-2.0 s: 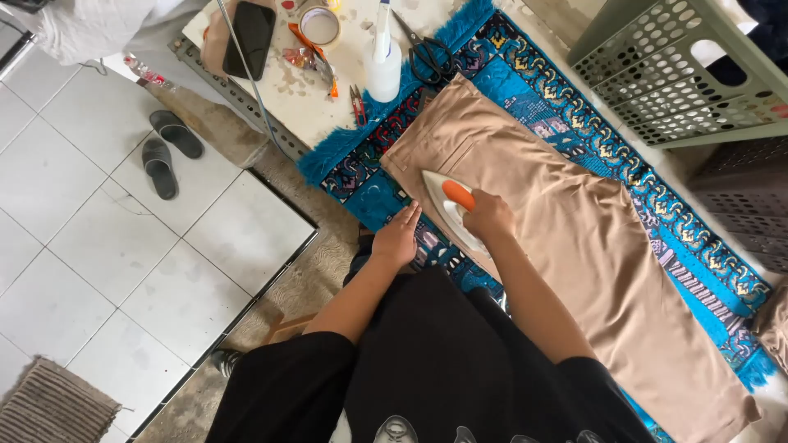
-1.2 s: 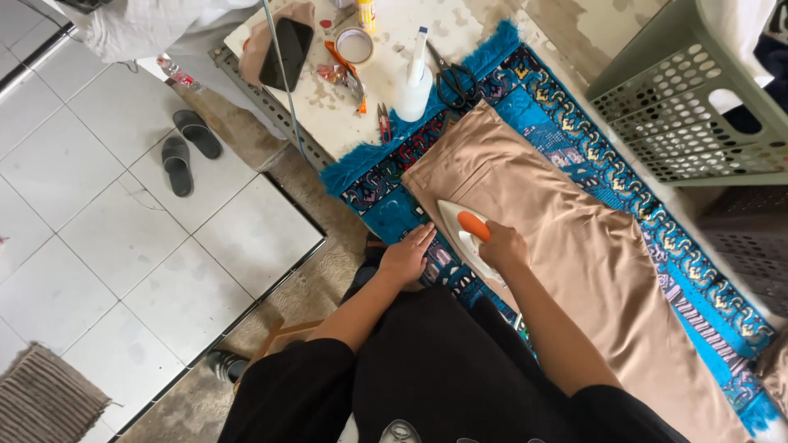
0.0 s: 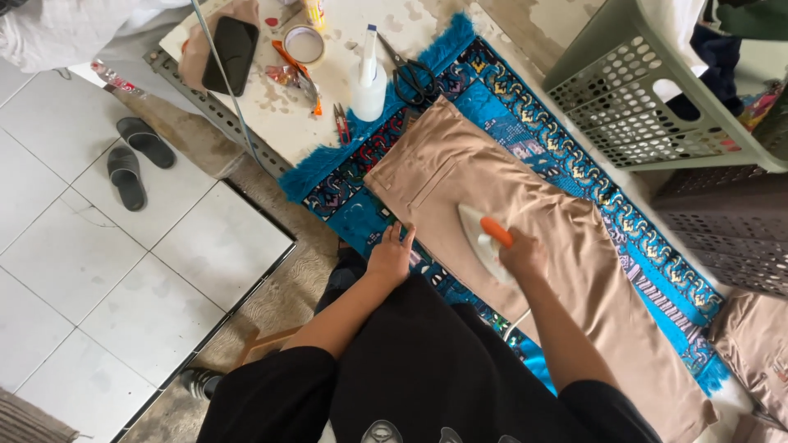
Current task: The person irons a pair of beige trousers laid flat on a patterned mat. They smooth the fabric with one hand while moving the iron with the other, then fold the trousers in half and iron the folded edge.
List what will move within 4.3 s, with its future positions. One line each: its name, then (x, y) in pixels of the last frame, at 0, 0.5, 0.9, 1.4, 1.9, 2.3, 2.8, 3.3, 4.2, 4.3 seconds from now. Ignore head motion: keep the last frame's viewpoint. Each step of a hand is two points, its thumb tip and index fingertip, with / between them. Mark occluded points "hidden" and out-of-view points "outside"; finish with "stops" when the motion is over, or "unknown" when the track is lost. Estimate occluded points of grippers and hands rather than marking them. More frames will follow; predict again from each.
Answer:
white iron with orange handle: (491, 240) (491, 259) (488, 272) (494, 175) (487, 177) (499, 197) (506, 187) (502, 202) (503, 200) (495, 220)
left hand: (402, 255)/(412, 224) (401, 261)/(410, 226) (408, 268)/(410, 226) (402, 256)/(410, 227) (443, 176)/(438, 155) (457, 134)/(461, 121) (434, 150)/(422, 114) (415, 219)/(422, 191) (418, 265)/(434, 244) (418, 266)/(434, 246)
right hand: (503, 247)/(504, 237) (500, 273)/(502, 255) (500, 282)/(502, 272) (505, 180)/(506, 165) (493, 182)/(500, 168) (505, 206)/(514, 195) (510, 197)/(521, 187) (514, 205)/(518, 196) (510, 210)/(514, 192) (502, 228)/(503, 212)

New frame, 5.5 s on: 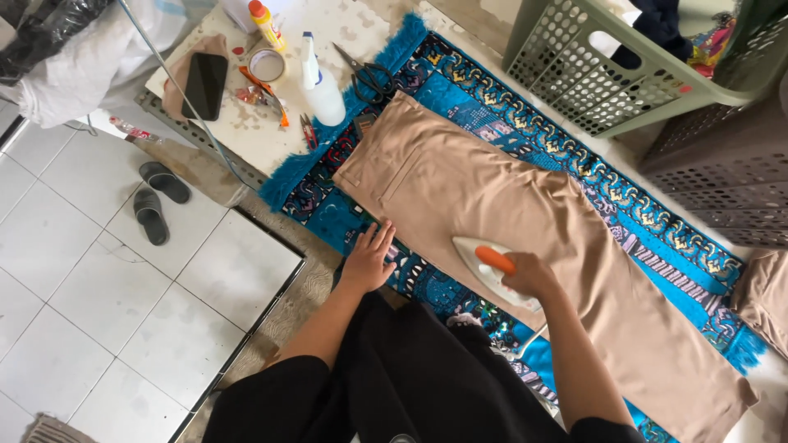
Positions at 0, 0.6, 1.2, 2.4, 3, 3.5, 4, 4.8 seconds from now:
white iron with orange handle: (494, 267) (467, 193) (467, 196) (458, 176) (457, 170) (454, 184) (456, 186) (460, 189)
left hand: (393, 266)/(395, 228) (363, 228)/(378, 205) (348, 210)/(365, 187) stops
right hand: (500, 280)/(499, 263) (473, 198)/(479, 185) (479, 203)/(481, 190) (472, 180)/(473, 178) (468, 176)/(473, 175) (464, 196)/(469, 191) (468, 199)/(470, 195) (473, 204)/(473, 200)

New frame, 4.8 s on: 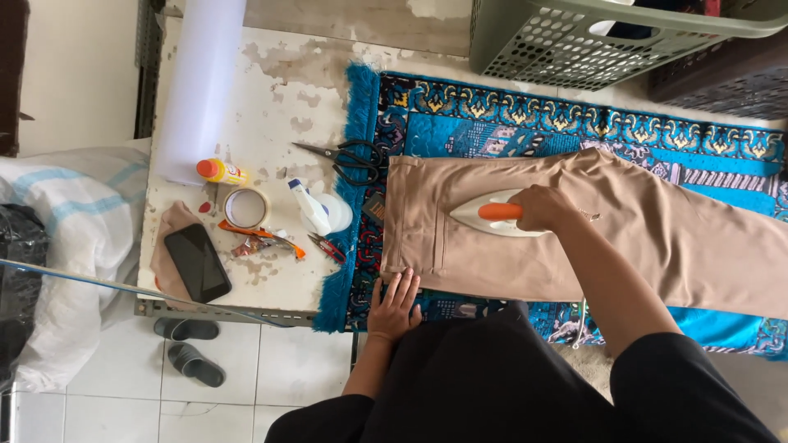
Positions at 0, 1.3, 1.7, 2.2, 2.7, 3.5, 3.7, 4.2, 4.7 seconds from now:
white iron with orange handle: (499, 213) (494, 196) (465, 200) (484, 199) (501, 245) (501, 260) (522, 231) (665, 242) (553, 251)
left hand: (419, 306)/(421, 274) (420, 305)/(421, 273) (418, 304)/(420, 273) (418, 304)/(420, 273) (418, 305)/(420, 274) (441, 291)/(439, 270) (474, 284)/(472, 256) stops
right hand: (522, 223)/(516, 216) (513, 199)/(510, 191) (484, 204)/(481, 196) (503, 201)/(499, 193) (519, 256)/(515, 246) (509, 268)/(516, 251) (536, 237)/(541, 223) (674, 248)/(681, 238) (554, 264)/(555, 246)

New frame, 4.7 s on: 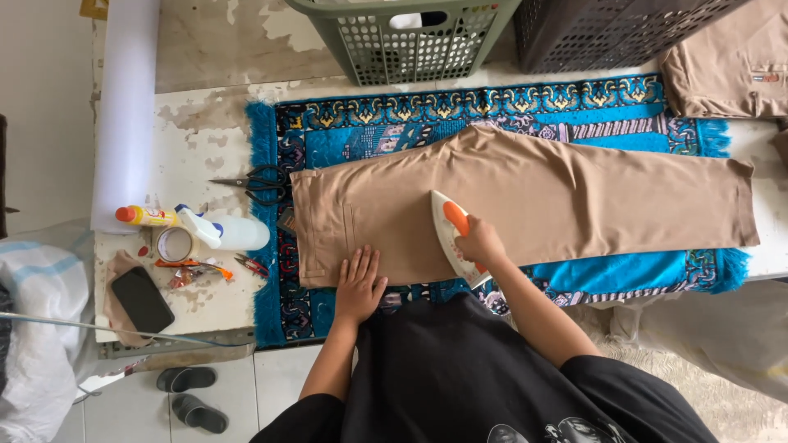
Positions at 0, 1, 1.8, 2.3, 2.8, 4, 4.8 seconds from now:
white iron with orange handle: (457, 233) (579, 233) (477, 275) (469, 279) (464, 277) (460, 254) (397, 210)
left hand: (387, 278)/(379, 251) (423, 298)/(419, 271) (393, 291)/(390, 268) (387, 295)/(384, 270) (394, 298)/(384, 269) (396, 302)/(384, 270) (317, 285)/(297, 272)
right hand: (457, 245)/(461, 228) (594, 240)/(583, 220) (493, 281)/(487, 271) (477, 288)/(479, 274) (472, 285)/(476, 275) (464, 263)/(472, 247) (399, 212)/(406, 203)

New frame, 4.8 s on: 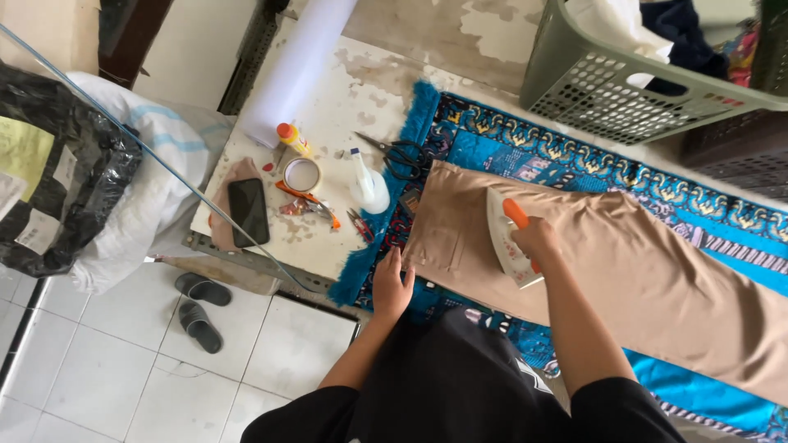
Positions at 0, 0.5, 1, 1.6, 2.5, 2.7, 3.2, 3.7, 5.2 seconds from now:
white iron with orange handle: (512, 233) (487, 272) (448, 214) (439, 241) (456, 255) (462, 285) (470, 281) stops
left hand: (412, 267)/(398, 246) (415, 261)/(408, 255) (404, 266)/(403, 269) stops
right hand: (518, 236)/(522, 229) (478, 279)/(500, 281) (454, 216)/(461, 207) (448, 247)/(455, 239) (453, 261)/(470, 254) (462, 295)/(476, 289) (471, 290)/(484, 283) stops

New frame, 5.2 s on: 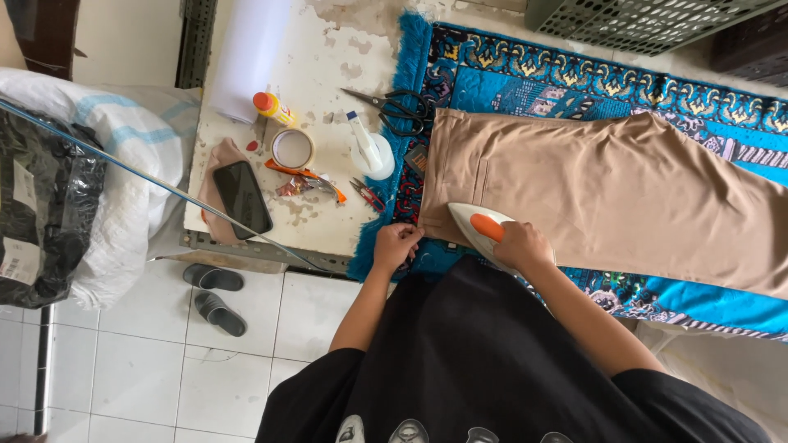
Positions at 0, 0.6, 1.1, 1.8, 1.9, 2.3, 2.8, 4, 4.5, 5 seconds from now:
white iron with orange handle: (486, 234) (482, 224) (486, 227) (480, 214) (479, 224) (479, 214) (476, 220) (483, 226) (479, 254) (477, 254)
right hand: (493, 245)/(501, 234) (491, 233)/(497, 220) (496, 234)/(498, 222) (486, 222)/(495, 210) (485, 230)/(493, 221) (485, 220)/(494, 210) (480, 229)/(492, 219) (490, 230)/(498, 225) (488, 264)/(492, 253) (487, 266)/(492, 255)

